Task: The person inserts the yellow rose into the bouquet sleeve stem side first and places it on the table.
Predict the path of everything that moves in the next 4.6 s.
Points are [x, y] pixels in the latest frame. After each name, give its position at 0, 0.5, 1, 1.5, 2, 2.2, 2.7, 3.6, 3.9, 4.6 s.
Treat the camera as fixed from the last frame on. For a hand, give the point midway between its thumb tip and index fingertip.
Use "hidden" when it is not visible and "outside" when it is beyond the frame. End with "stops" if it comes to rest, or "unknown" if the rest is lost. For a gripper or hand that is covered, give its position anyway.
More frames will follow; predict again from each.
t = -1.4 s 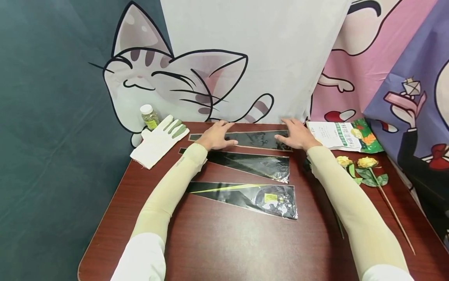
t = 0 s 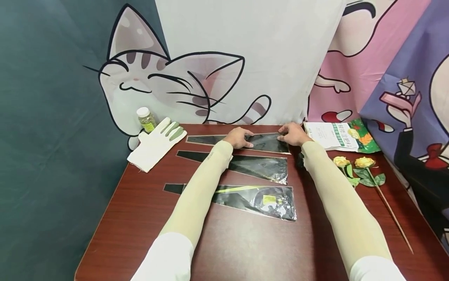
left hand: [253, 140] [253, 140] [254, 140] [253, 140] [253, 140] [255, 138] [276, 136] [281, 138] stops

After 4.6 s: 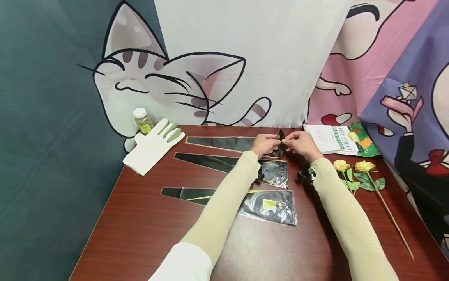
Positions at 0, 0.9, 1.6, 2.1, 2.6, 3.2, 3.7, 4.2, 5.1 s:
yellow rose: hidden hidden [328, 190] [328, 190] [328, 190] [328, 190] [331, 189] [326, 173] [316, 131]
right hand: [285, 141] [292, 142] [309, 155] [325, 172] [336, 192] [333, 209] [334, 207] [326, 190] [307, 149]

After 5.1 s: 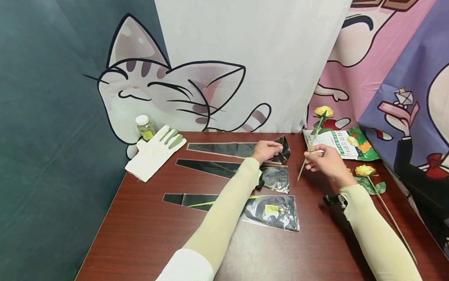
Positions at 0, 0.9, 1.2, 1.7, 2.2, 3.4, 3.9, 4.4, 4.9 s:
yellow rose: [316, 135] [314, 120] [317, 122] [318, 123] [315, 127] [311, 131] [304, 133] [304, 136] [303, 137]
right hand: [307, 153] [302, 131] [303, 134] [300, 136] [296, 138] [299, 136] [291, 139] [297, 135] [297, 137]

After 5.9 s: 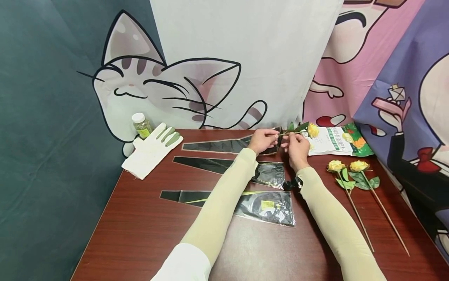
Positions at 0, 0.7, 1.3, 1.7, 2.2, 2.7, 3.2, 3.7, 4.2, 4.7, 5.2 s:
yellow rose: [290, 133] [293, 132] [290, 133] [284, 135] [285, 134] [285, 132] [283, 134] [281, 135] stops
right hand: [289, 133] [300, 132] [295, 133] [290, 133] [295, 131] [293, 131] [290, 133] [286, 134] stops

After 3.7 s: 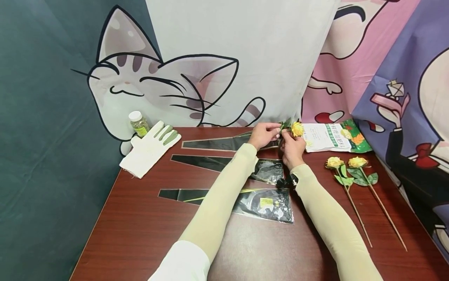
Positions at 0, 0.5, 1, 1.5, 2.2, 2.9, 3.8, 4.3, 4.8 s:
yellow rose: [279, 133] [278, 133] [278, 133] [276, 133] [273, 131] [272, 131] [268, 134] [266, 135] [265, 138]

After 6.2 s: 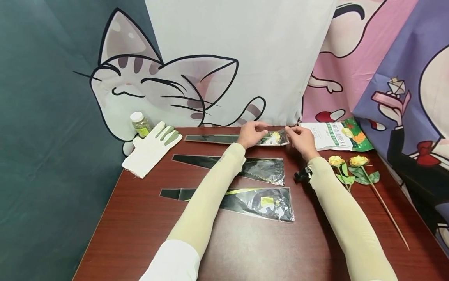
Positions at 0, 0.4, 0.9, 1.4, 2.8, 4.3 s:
black bouquet sleeve: [237, 140] [243, 140] [245, 140] [247, 138] [241, 138] [241, 138]
left hand: [268, 129] [254, 133] [251, 136] [247, 133] [247, 168] [248, 166]
right hand: [287, 129] [282, 130] [285, 126] [285, 128] [269, 162] [283, 165]

